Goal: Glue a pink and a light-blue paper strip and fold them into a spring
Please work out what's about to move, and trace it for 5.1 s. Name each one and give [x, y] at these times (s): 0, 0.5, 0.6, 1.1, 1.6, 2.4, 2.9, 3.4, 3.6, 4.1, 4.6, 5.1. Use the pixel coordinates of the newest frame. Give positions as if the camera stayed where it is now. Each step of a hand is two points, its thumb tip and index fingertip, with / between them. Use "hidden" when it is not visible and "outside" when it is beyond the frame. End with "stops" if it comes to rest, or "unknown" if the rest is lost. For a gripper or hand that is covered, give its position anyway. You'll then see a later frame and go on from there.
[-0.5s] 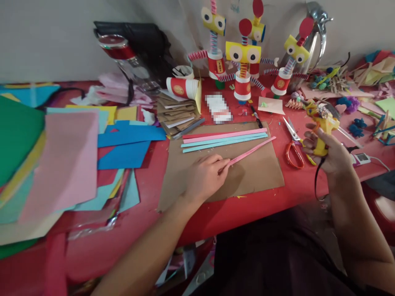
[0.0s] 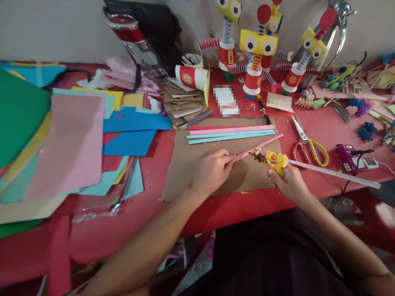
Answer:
folded pink paper strip: [241, 156] [241, 156] [241, 156] [241, 156] [241, 156] [241, 156] [239, 155] [246, 138] [247, 138] [247, 142] stops
yellow hot glue gun: [276, 160] [276, 157] [280, 156] [276, 157] [281, 155] [278, 156] [315, 127] stops
left hand: [235, 159]/[237, 159] [231, 158]/[237, 160] [231, 159]/[238, 159] [232, 158]/[237, 160] [231, 158]/[238, 159] [232, 158]/[237, 161] [230, 159]/[235, 164] [233, 152]/[237, 157] [237, 154]/[238, 161] [233, 157]/[234, 165] [235, 159]/[234, 167] [233, 158]/[231, 168]
right hand: [266, 170]/[273, 178] [267, 165]/[274, 173] [271, 163]/[276, 171] [265, 167]/[270, 175] [271, 162]/[276, 170] [268, 165]/[274, 173] [311, 134]/[317, 131] [241, 148]/[237, 146] [233, 149]/[234, 151] [259, 127]/[261, 130] [242, 143]/[244, 146] [279, 112]/[280, 120]

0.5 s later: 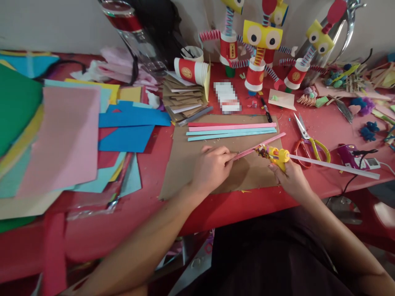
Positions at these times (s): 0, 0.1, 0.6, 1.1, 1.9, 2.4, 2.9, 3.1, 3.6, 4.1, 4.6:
folded pink paper strip: [242, 154] [242, 154] [242, 154] [242, 154] [242, 154] [240, 153] [248, 136] [249, 135] [249, 140] stops
yellow hot glue gun: [278, 156] [283, 155] [278, 156] [284, 154] [280, 155] [318, 126] stops
left hand: [232, 156]/[238, 158] [231, 157]/[238, 157] [232, 156]/[238, 158] [232, 156]/[238, 157] [232, 156]/[237, 159] [231, 157]/[235, 162] [234, 150]/[238, 156] [239, 152]/[239, 159] [234, 155]/[235, 163] [236, 157]/[235, 165] [234, 157]/[232, 166]
right hand: [269, 164]/[275, 172] [272, 162]/[278, 170] [266, 165]/[271, 174] [272, 161]/[277, 169] [269, 163]/[275, 171] [313, 133]/[320, 130] [243, 146]/[238, 144] [234, 147]/[235, 149] [261, 125]/[263, 127] [244, 141]/[246, 144] [282, 109]/[283, 118]

